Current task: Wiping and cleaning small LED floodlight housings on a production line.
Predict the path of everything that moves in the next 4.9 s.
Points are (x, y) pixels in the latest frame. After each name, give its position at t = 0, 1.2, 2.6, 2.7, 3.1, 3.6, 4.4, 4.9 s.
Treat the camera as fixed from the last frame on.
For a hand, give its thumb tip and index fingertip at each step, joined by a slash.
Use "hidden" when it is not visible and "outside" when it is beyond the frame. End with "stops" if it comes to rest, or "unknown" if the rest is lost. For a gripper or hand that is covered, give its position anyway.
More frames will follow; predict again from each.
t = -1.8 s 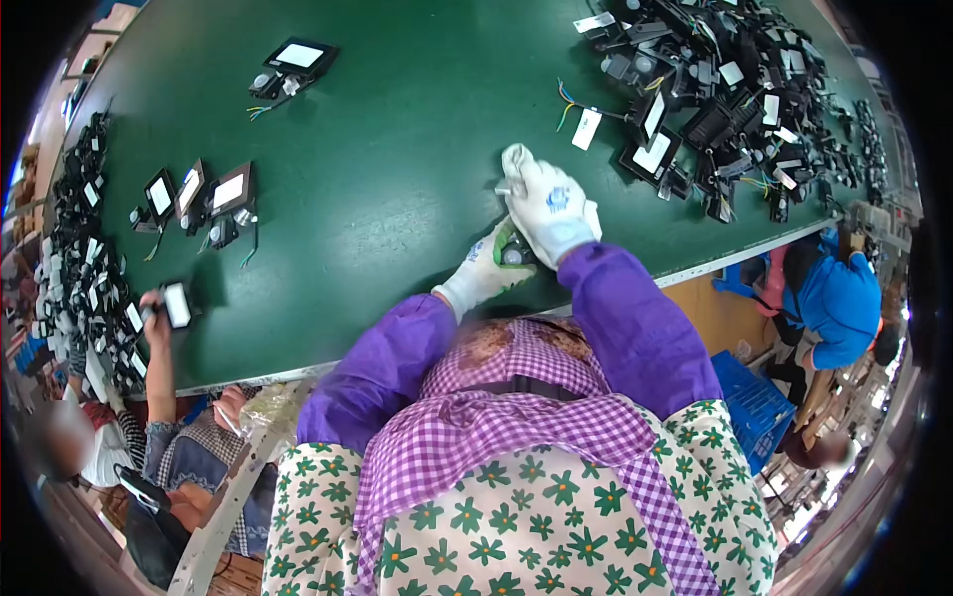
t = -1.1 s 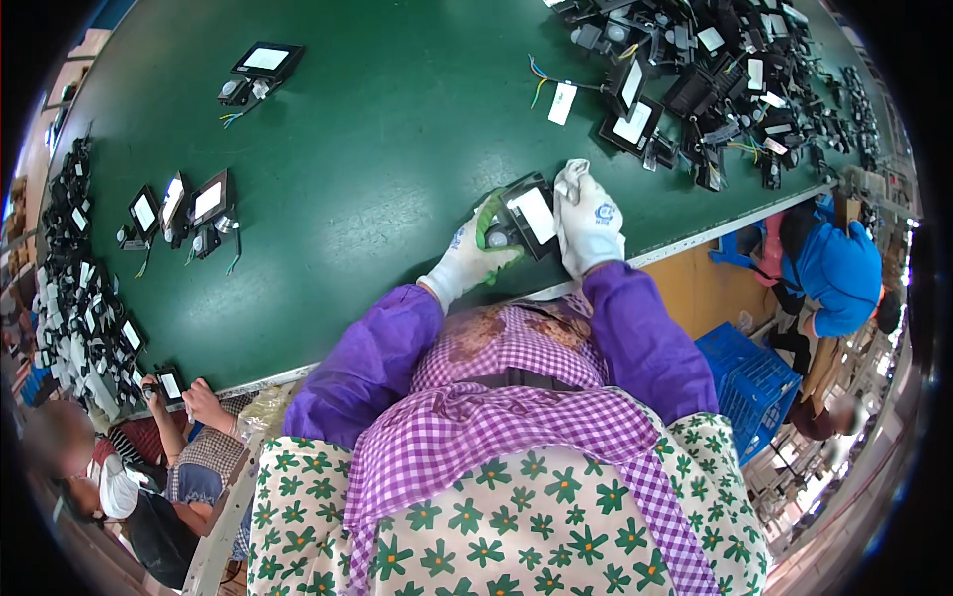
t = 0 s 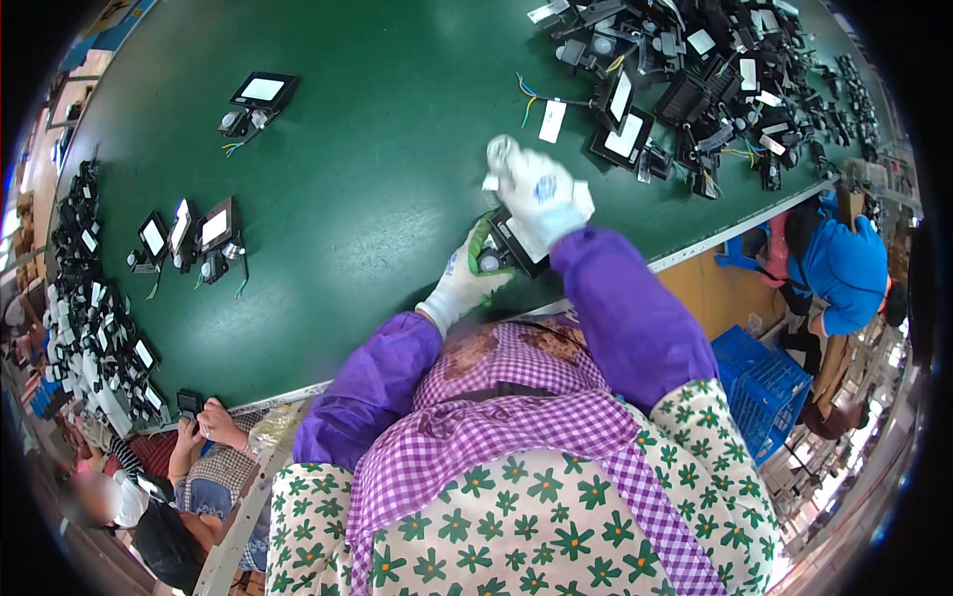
white wiping cloth: (506, 161) (585, 254) (531, 228) (532, 226) (521, 193) (496, 147) (544, 160) (549, 151)
black LED floodlight: (521, 243) (245, 265) stops
black LED floodlight: (616, 97) (616, 97) (528, 213) (527, 211) (520, 213) (518, 227) (522, 221) (533, 220)
left hand: (504, 275)/(488, 217) (435, 112)/(411, 45) (514, 261)/(503, 237) (514, 261)/(501, 238) (513, 257)/(506, 227) stops
right hand: (500, 173)/(505, 160) (591, 226)/(595, 221) (531, 224)/(537, 217) (530, 221)/(534, 216) (520, 188)/(523, 181) (494, 168)/(497, 152) (541, 175)/(543, 157) (542, 170)/(546, 154)

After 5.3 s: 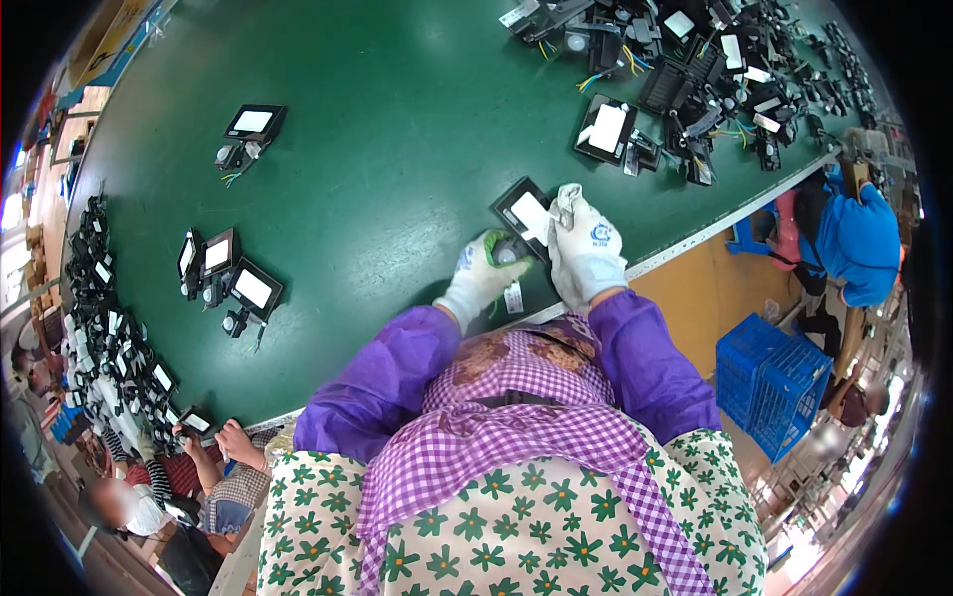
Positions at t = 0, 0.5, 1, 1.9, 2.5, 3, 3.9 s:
white wiping cloth: (564, 223) (528, 169) (509, 192) (575, 218) (521, 227) (526, 184) (608, 242)
black LED floodlight: (529, 218) (534, 232) (536, 245) (538, 220) (537, 249) (520, 223) (373, 189)
black LED floodlight: (606, 128) (606, 128) (606, 128) (606, 128) (606, 128) (606, 128) (565, 151)
left hand: (525, 267)/(507, 240) (556, 283)/(543, 248) (562, 284)/(545, 249) (556, 283)/(535, 251) (559, 285)/(539, 248) (548, 283)/(528, 250) (370, 269)/(343, 244)
right hand: (561, 216)/(570, 209) (522, 168)/(524, 174) (519, 184)/(518, 181) (546, 182)/(547, 179) (518, 213)/(506, 204) (525, 185)/(526, 171) (596, 181)/(593, 182)

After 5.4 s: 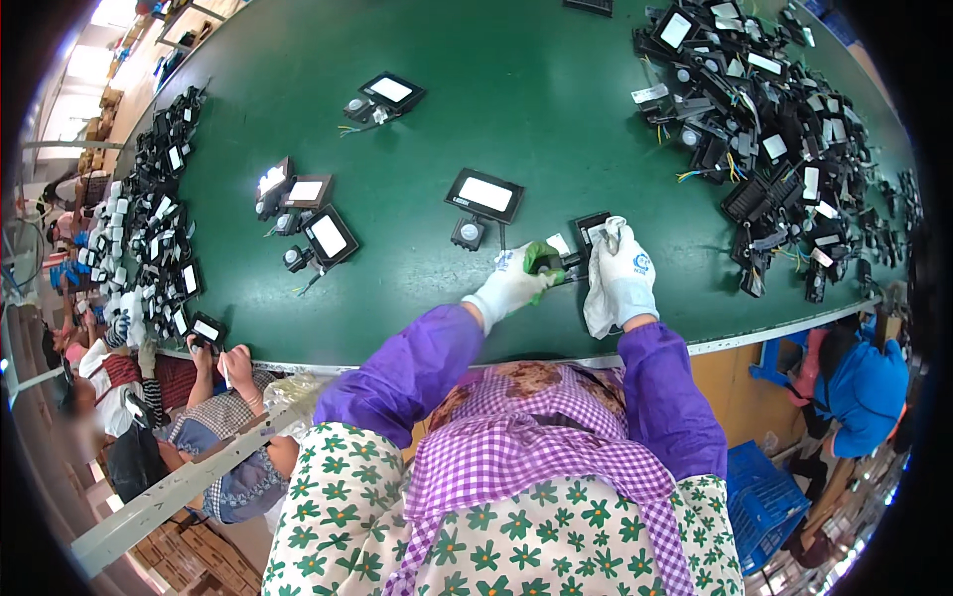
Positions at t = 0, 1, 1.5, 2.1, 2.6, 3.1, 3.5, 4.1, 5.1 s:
white wiping cloth: (600, 280) (587, 233) (583, 220) (598, 263) (613, 315) (592, 235) (628, 282) (636, 300) (638, 306)
black LED floodlight: (484, 195) (484, 195) (484, 195) (484, 195) (484, 195) (484, 195) (430, 175) (333, 175) (333, 175)
black LED floodlight: (593, 241) (582, 259) (580, 260) (582, 263) (600, 263) (575, 263) (499, 193) (385, 174) (385, 174)
black LED floodlight: hidden hidden hidden (667, 112) (667, 112) (667, 112) (667, 112) (667, 112) (570, 203)
left hand: (561, 282)/(555, 255) (580, 295)/(574, 267) (576, 293)/(569, 267) (575, 297)/(570, 272) (581, 298)/(572, 269) (578, 296)/(572, 265) (486, 224)/(484, 209) (628, 144)/(625, 96) (548, 232)/(539, 223)
right hand: (602, 241)/(613, 236) (589, 227)/(589, 221) (586, 217)/(587, 208) (602, 238)/(606, 228) (614, 290)/(624, 283) (590, 238)/(598, 214) (638, 246)/(644, 246) (651, 268)/(657, 270) (662, 268)/(661, 268)

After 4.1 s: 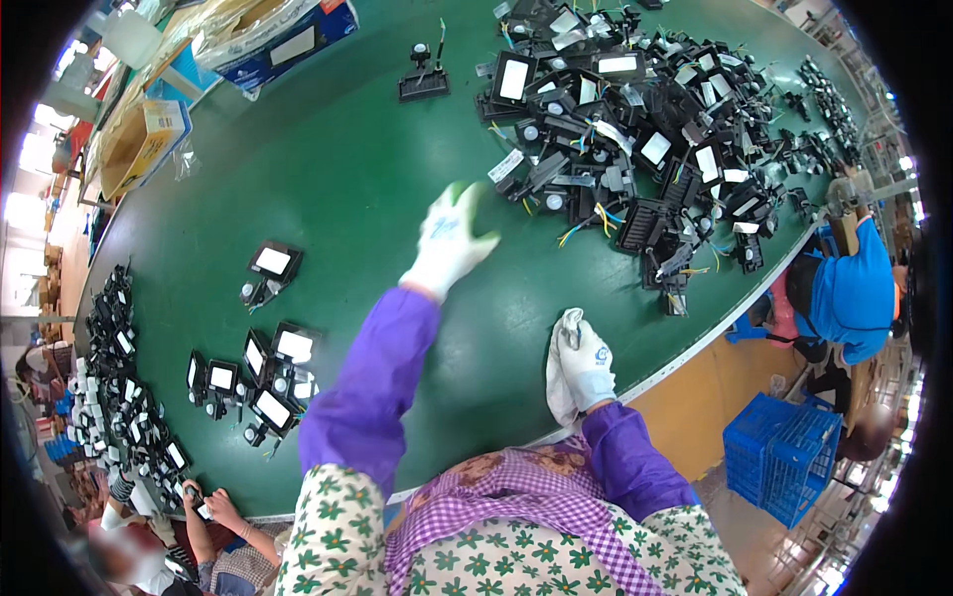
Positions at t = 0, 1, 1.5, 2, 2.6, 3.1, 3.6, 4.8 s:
white wiping cloth: (561, 370) (566, 373) (560, 374) (522, 386) (533, 366) (474, 314) (491, 324) (574, 315)
black LED floodlight: (523, 177) (459, 319) (497, 350) (498, 355) (508, 363) (495, 361) (502, 365) (513, 357)
left hand: (494, 237)/(475, 188) (451, 351)/(442, 341) (483, 388)/(467, 364) (494, 397)/(488, 371) (494, 395)/(490, 375) (500, 391)/(494, 371) (497, 394)/(489, 377) (501, 400)/(492, 375)
right hand: (564, 336)/(573, 331) (575, 331)/(577, 328) (561, 340)/(572, 331) (514, 365)/(525, 348) (520, 337)/(526, 325) (474, 316)/(474, 302) (489, 334)/(494, 322) (575, 290)/(580, 282)

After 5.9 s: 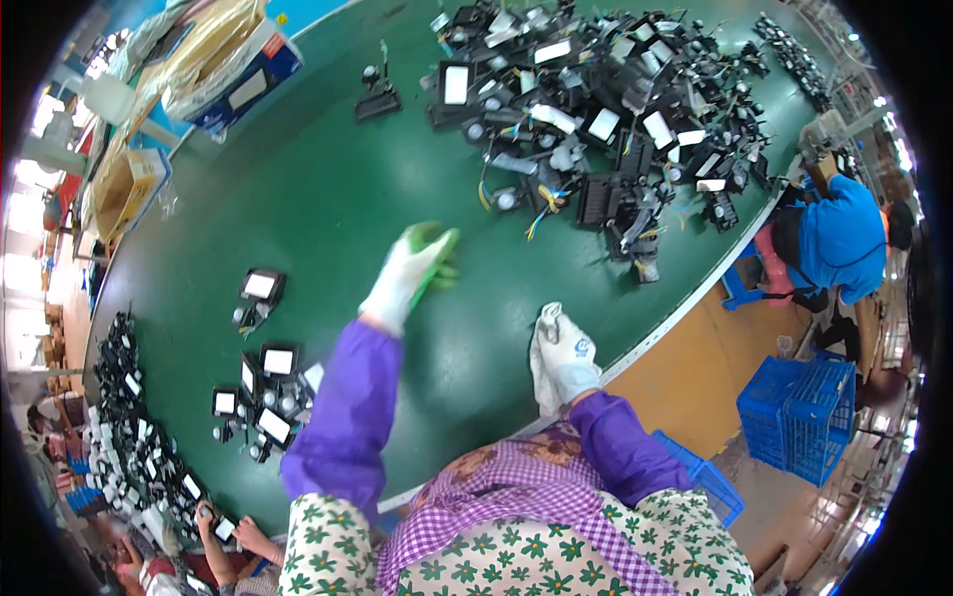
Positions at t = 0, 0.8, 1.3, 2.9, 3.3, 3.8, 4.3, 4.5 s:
white wiping cloth: (546, 355) (546, 356) (497, 364) (462, 342) (454, 341) (517, 394) (530, 368) (502, 355)
black LED floodlight: (533, 194) (487, 333) (470, 350) (475, 368) (477, 371) (490, 350) stops
left hand: (453, 235)/(444, 232) (468, 376)/(446, 342) (452, 404)/(452, 369) (497, 394)/(465, 348) (499, 393)/(472, 350) (498, 390)/(464, 342) stops
right hand: (543, 329)/(550, 325) (561, 315)/(561, 307) (485, 337)/(496, 325) (469, 348)/(471, 339) (459, 343)/(462, 333) (512, 371)/(516, 359) (521, 343)/(529, 335) (485, 330)/(494, 328)

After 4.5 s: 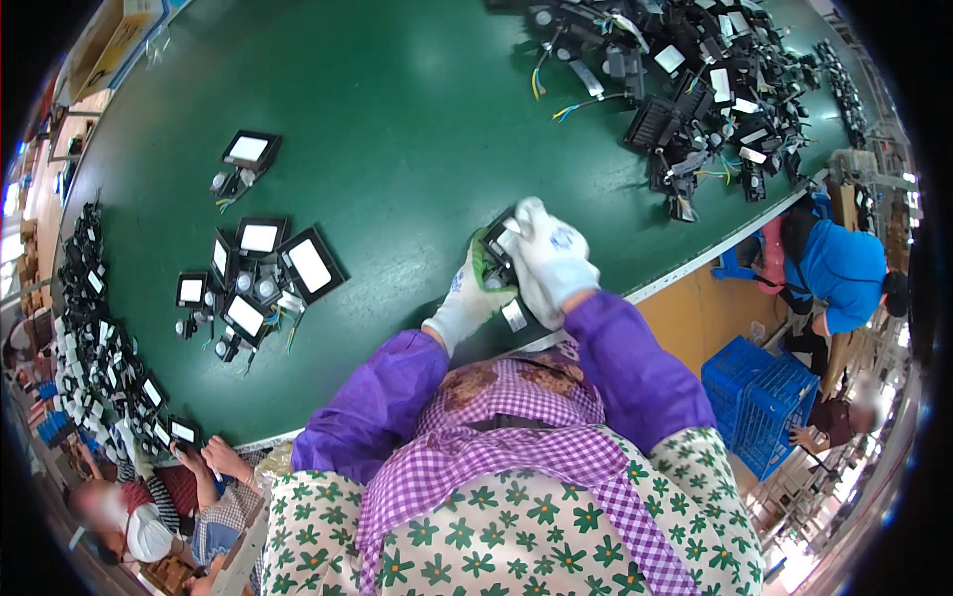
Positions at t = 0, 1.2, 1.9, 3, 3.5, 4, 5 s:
white wiping cloth: (527, 253) (581, 275) (585, 244) (552, 249) (521, 224) (514, 244) (535, 223)
black LED floodlight: (508, 244) (322, 248) stops
black LED floodlight: (630, 70) (621, 79) (548, 207) (539, 258) (517, 266) (515, 275) (524, 268)
left hand: (509, 292)/(484, 235) (591, 105)/(587, 54) (508, 216)/(491, 196) (531, 283)/(529, 247) (519, 299)/(504, 241) (525, 304)/(511, 247) (518, 301)/(504, 243)
right hand: (515, 222)/(522, 223) (587, 245)/(589, 247) (593, 213)/(595, 204) (542, 227)/(550, 216) (522, 232)/(526, 221) (510, 236)/(514, 222) (533, 212)/(535, 208)

